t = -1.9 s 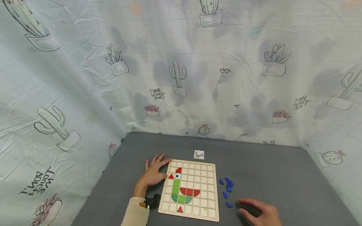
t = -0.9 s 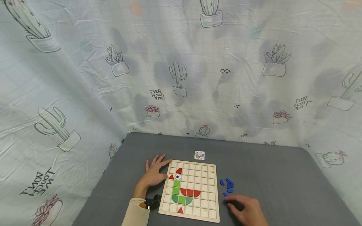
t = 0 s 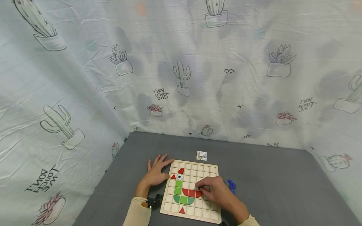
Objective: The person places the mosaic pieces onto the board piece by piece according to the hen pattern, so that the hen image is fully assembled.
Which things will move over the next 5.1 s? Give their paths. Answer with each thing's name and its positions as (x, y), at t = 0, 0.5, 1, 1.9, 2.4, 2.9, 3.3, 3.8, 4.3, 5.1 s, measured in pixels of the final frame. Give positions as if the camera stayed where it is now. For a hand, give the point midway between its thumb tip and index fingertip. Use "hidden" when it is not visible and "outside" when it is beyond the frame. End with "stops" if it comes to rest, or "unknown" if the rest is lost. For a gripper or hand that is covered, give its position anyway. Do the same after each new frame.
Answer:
blue half-round mosaic piece: (233, 191) (233, 191) (233, 191) (233, 191) (233, 191) (231, 190) (223, 186) (213, 181) (207, 182) (207, 181)
right hand: (196, 190) (195, 191) (197, 190) (244, 203) (234, 195) (229, 193) (227, 190) (211, 183) (203, 184) (202, 184)

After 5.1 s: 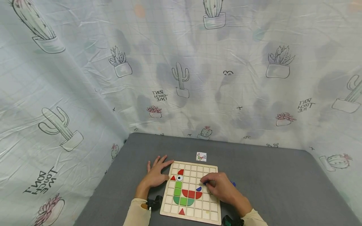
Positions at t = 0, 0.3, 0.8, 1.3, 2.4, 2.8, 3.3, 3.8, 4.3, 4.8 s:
blue half-round mosaic piece: hidden hidden hidden (228, 198) (230, 203) (223, 197) (215, 190) (206, 190) stops
right hand: (202, 186) (202, 186) (215, 190) (230, 200) (229, 206) (225, 204) (211, 194) (202, 194) (202, 194) (206, 192)

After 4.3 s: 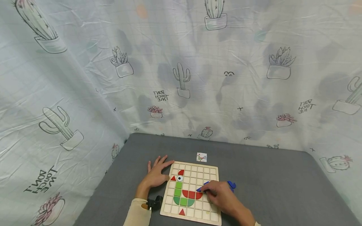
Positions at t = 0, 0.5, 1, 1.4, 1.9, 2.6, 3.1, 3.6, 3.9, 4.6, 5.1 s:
blue half-round mosaic piece: (234, 185) (234, 185) (234, 185) (233, 186) (233, 186) (233, 186) (220, 191) (208, 197) stops
right hand: (202, 195) (207, 193) (227, 187) (230, 183) (232, 189) (231, 189) (217, 194) (204, 201) (202, 202) (205, 200) (224, 192)

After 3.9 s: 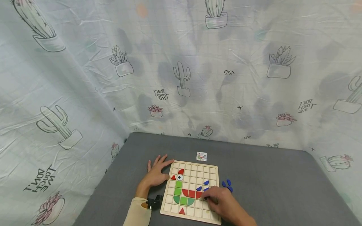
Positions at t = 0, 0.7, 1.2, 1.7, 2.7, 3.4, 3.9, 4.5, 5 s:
blue half-round mosaic piece: (230, 188) hidden hidden (233, 192) (236, 193) (251, 202) (244, 200) (227, 190) (214, 183)
right hand: (202, 201) (205, 200) (223, 191) (234, 196) (236, 197) (251, 204) (243, 202) (221, 187) (210, 184)

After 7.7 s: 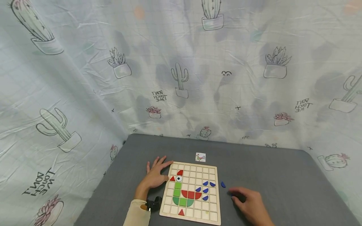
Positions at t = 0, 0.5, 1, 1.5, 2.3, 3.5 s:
blue half-round mosaic piece: (231, 193) (217, 189) (213, 190) stops
blue half-round mosaic piece: (223, 185) hidden hidden hidden (222, 182) (216, 196)
right hand: (229, 197) (213, 192) (210, 191) (209, 192) (219, 183) (211, 198)

